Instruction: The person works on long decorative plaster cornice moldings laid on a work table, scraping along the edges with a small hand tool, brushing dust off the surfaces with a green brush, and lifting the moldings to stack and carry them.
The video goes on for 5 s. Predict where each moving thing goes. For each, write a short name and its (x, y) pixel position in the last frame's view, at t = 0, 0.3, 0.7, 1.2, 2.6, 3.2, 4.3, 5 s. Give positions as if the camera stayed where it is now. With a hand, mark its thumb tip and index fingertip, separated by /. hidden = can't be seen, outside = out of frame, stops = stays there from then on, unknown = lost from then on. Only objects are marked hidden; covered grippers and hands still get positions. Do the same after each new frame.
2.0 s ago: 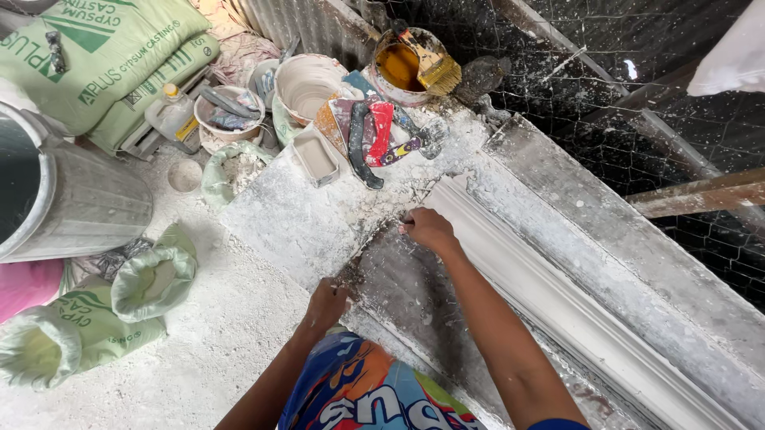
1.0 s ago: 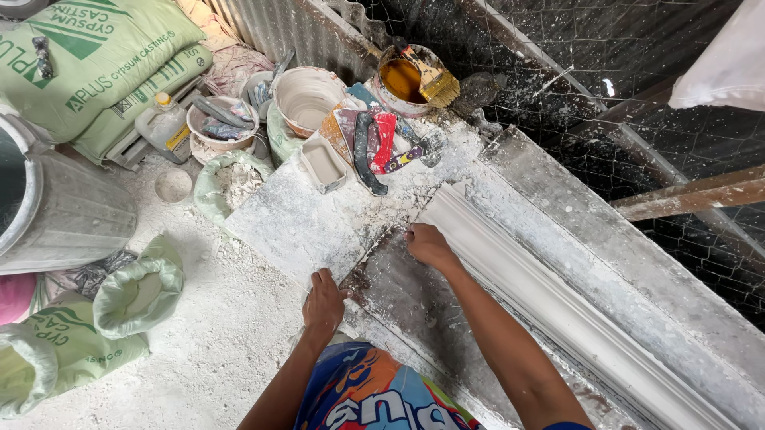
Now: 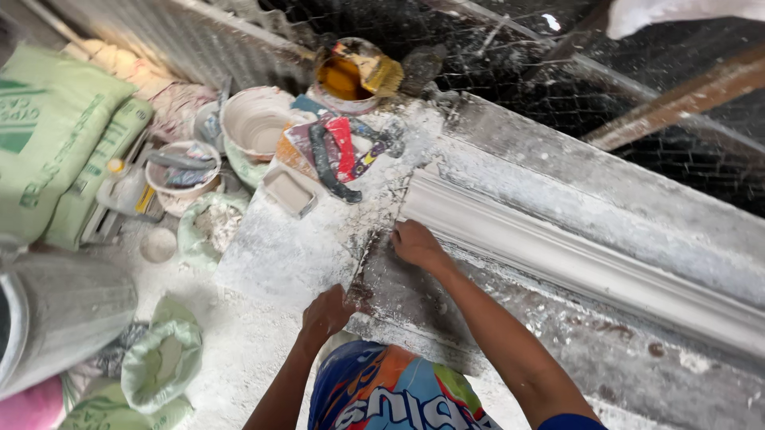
long grey cornice mold: (574, 352) (602, 360) (602, 360) (602, 360) (602, 360) outside outside outside
left hand: (355, 303)/(341, 301) (372, 292)/(353, 304) (465, 327)/(454, 327) outside outside outside outside outside
right hand: (393, 236)/(398, 236) (447, 270)/(446, 262) (574, 411)/(570, 408) outside outside outside outside outside

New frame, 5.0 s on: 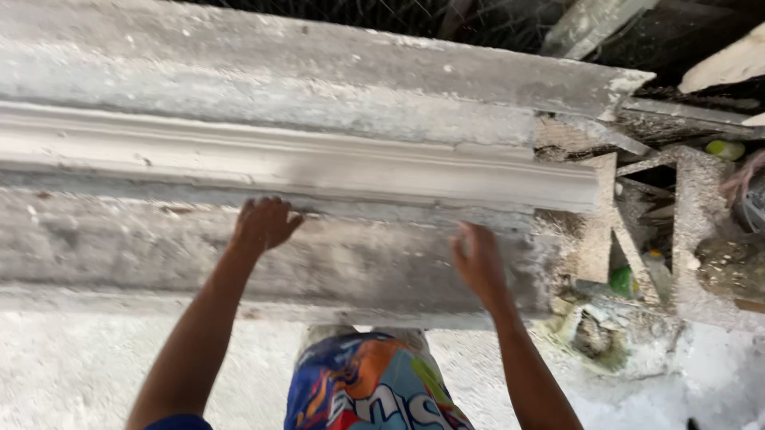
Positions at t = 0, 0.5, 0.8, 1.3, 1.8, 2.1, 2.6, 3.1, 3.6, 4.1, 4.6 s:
long grey cornice mold: (179, 253) (176, 250) (179, 250) (153, 246) (167, 249) (149, 253) (140, 244) (149, 243) (152, 247) (153, 250) (154, 252)
left hand: (302, 219)/(285, 210) (300, 220)/(287, 217) (302, 217)/(286, 219) (281, 205)/(273, 197) (89, 191)/(63, 169) (87, 200)/(83, 197) (98, 197)/(95, 195) (100, 196)/(91, 200) (101, 197)/(90, 202) (96, 197)/(84, 206) (94, 200)/(84, 206)
right hand: (455, 243)/(463, 225) (362, 224)/(379, 225) (365, 223)/(381, 226) (369, 219)/(381, 223) (376, 214)/(396, 219) (383, 204)/(398, 217) (259, 213)/(287, 213) (265, 211)/(292, 213) (272, 213)/(293, 217) (284, 217)/(298, 223) (289, 216)/(300, 222)

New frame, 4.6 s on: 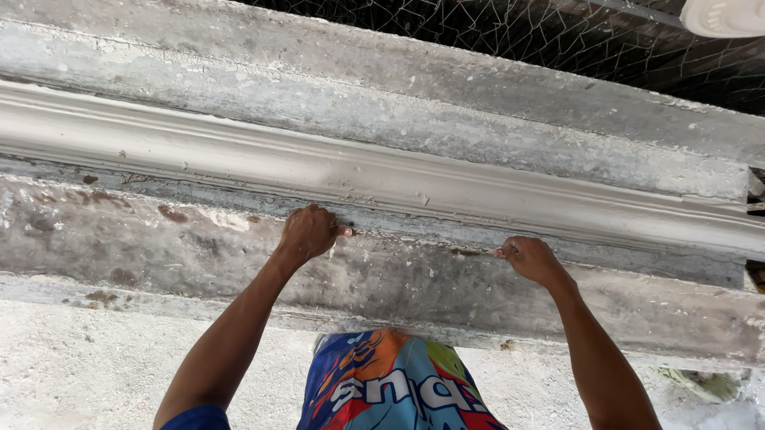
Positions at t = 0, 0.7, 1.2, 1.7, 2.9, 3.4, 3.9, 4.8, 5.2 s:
long grey cornice mold: (382, 277) (380, 288) (353, 313) (346, 338) (181, 337) (98, 369) (249, 93) (330, 62) (341, 49)
left hand: (345, 227)/(329, 231) (345, 250)/(325, 250) (340, 314)/(318, 312) (337, 340)/(319, 331) (32, 343)/(33, 327) outside (18, 41)/(13, 50) outside/(165, 4) outside
right hand: (501, 250)/(505, 255) (514, 272)/(518, 275) (533, 337)/(544, 333) (534, 349)/(551, 343) (486, 389)/(495, 366) outside/(542, 388) (664, 182)/(664, 171) (554, 89)/(577, 98) (549, 60)/(565, 67)

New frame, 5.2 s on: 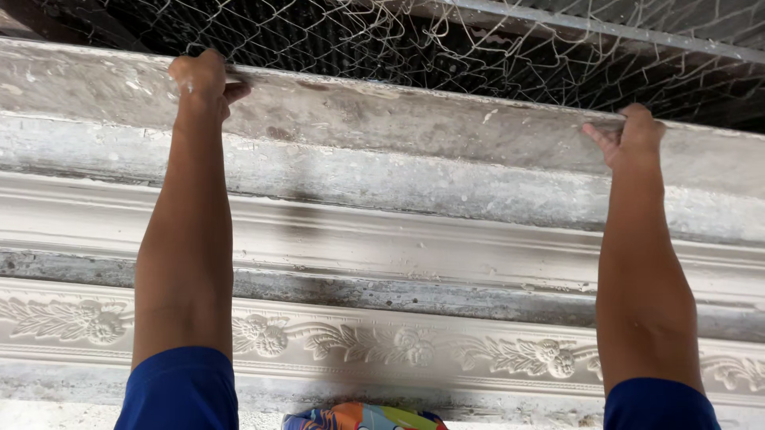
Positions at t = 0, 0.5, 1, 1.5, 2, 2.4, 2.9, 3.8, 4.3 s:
long grey cornice mold: (406, 122) (404, 148) stops
white floral plaster cornice: (400, 346) (400, 346) (391, 345) (374, 358) (368, 386) (370, 405) (382, 399) outside outside
left hand: (215, 51)/(228, 63) (166, 225)/(130, 217) (174, 272)/(102, 265) (152, 287)/(70, 292) (120, 331)/(79, 328) (104, 360)/(55, 348) (106, 351)/(71, 334) (65, 407)/(11, 402) outside
right hand: (624, 107)/(638, 110) (596, 284)/(621, 279) (578, 303)/(643, 328) (605, 325)/(655, 329) (629, 372)/(695, 384) (652, 390)/(693, 399) (689, 384)/(698, 389) outside outside

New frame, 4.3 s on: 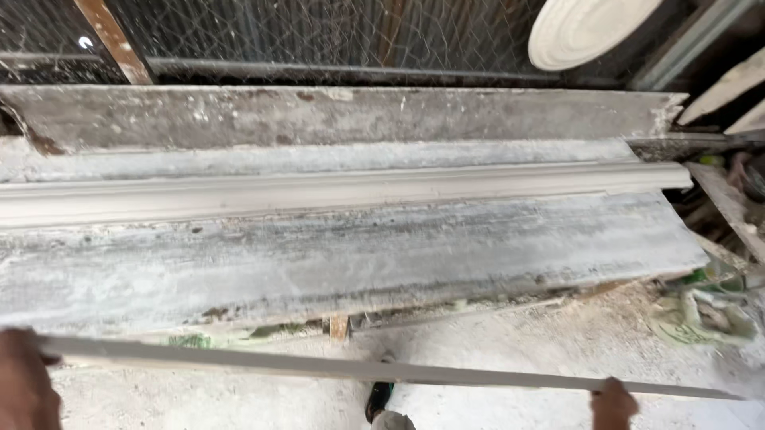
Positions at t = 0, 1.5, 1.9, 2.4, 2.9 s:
white floral plaster cornice: (359, 369) (585, 211) outside outside (680, 242)
right hand: (588, 360)/(601, 370) (458, 368)/(464, 363) (484, 358)/(485, 352) (587, 395)/(562, 368) (552, 400)/(544, 396)

